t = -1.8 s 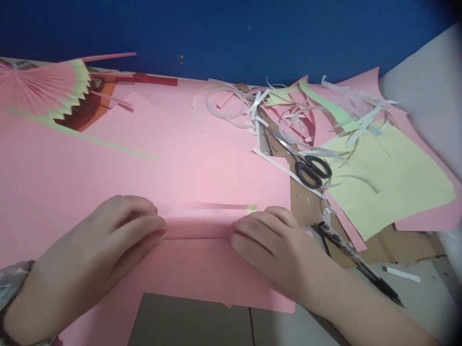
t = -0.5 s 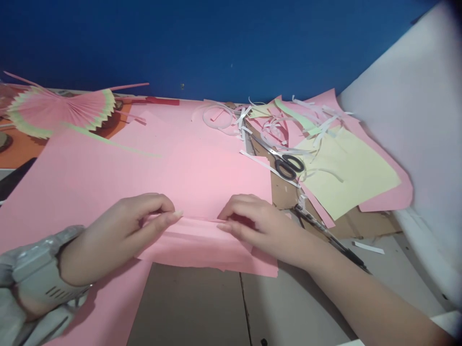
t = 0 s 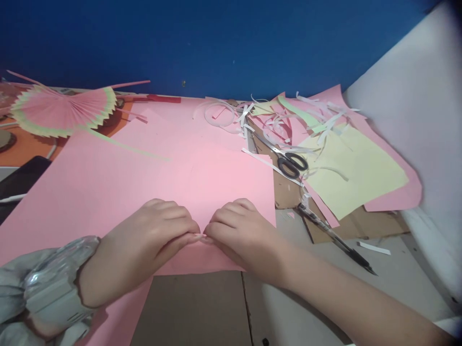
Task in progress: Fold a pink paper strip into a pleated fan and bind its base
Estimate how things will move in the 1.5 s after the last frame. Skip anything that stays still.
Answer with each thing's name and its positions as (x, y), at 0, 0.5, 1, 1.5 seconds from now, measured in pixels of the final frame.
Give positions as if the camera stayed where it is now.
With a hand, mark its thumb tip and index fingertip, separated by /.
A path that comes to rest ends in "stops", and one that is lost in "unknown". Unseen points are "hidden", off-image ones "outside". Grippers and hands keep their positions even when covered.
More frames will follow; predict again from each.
pleated pink paper strip with green edge: (198, 244) (196, 225) (195, 221) (195, 213)
left hand: (197, 238)/(196, 241) (169, 213)/(164, 218) (162, 213)/(166, 211) (157, 206)/(157, 204)
right hand: (206, 236)/(212, 239) (224, 216)/(230, 221) (234, 208)/(228, 212) (237, 201)/(235, 204)

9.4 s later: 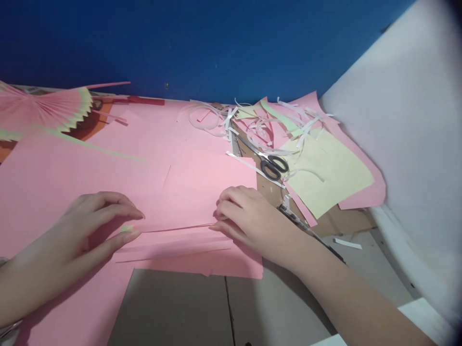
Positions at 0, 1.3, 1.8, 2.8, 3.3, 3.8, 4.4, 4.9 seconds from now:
pleated pink paper strip with green edge: (175, 239) (170, 245) (167, 244) (168, 256) (168, 259) (167, 259) (166, 241) (168, 243)
right hand: (215, 224)/(221, 219) (209, 229)/(213, 227) (207, 228)/(211, 226) (210, 232)/(207, 232) (210, 236)/(207, 242) (204, 235)/(207, 238) (204, 234)/(209, 234) (210, 232)/(206, 237)

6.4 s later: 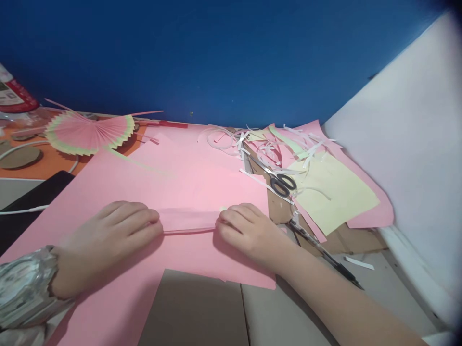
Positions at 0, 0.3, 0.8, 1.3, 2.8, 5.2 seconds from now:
pleated pink paper strip with green edge: (185, 221) (190, 224) (189, 222) (188, 221) (191, 232) (191, 252)
left hand: (145, 233)/(159, 233) (157, 234)/(172, 232) (170, 231)/(164, 234) (168, 223)/(163, 223) (169, 233)/(179, 231) (167, 254)/(178, 252)
right hand: (230, 224)/(223, 228) (219, 235)/(217, 229) (213, 230)/(218, 230) (216, 223)/(219, 226) (217, 229)/(212, 227) (217, 247)/(217, 237)

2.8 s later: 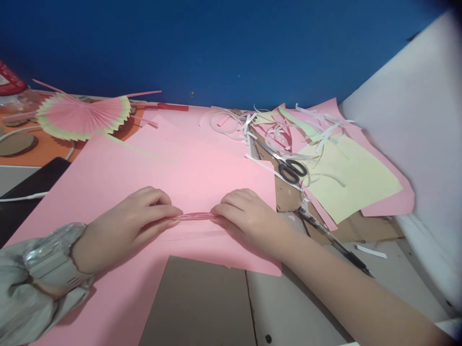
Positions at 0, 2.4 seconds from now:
pleated pink paper strip with green edge: (193, 220) (195, 240)
left hand: (171, 221)/(181, 219) (169, 243)/(180, 240)
right hand: (220, 217)/(215, 215) (221, 236)/(221, 225)

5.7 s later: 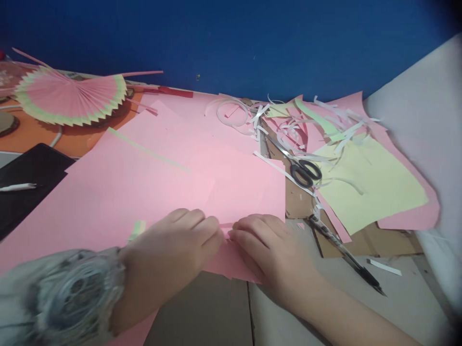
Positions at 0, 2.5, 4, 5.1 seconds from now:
pleated pink paper strip with green edge: (221, 235) (189, 231) (206, 230) (195, 206)
left hand: (198, 240)/(206, 248) (155, 240)/(160, 234) (204, 230)/(175, 238) (170, 212)/(181, 210)
right hand: (243, 242)/(231, 240) (240, 232)/(233, 228) (223, 227)/(234, 230) unknown

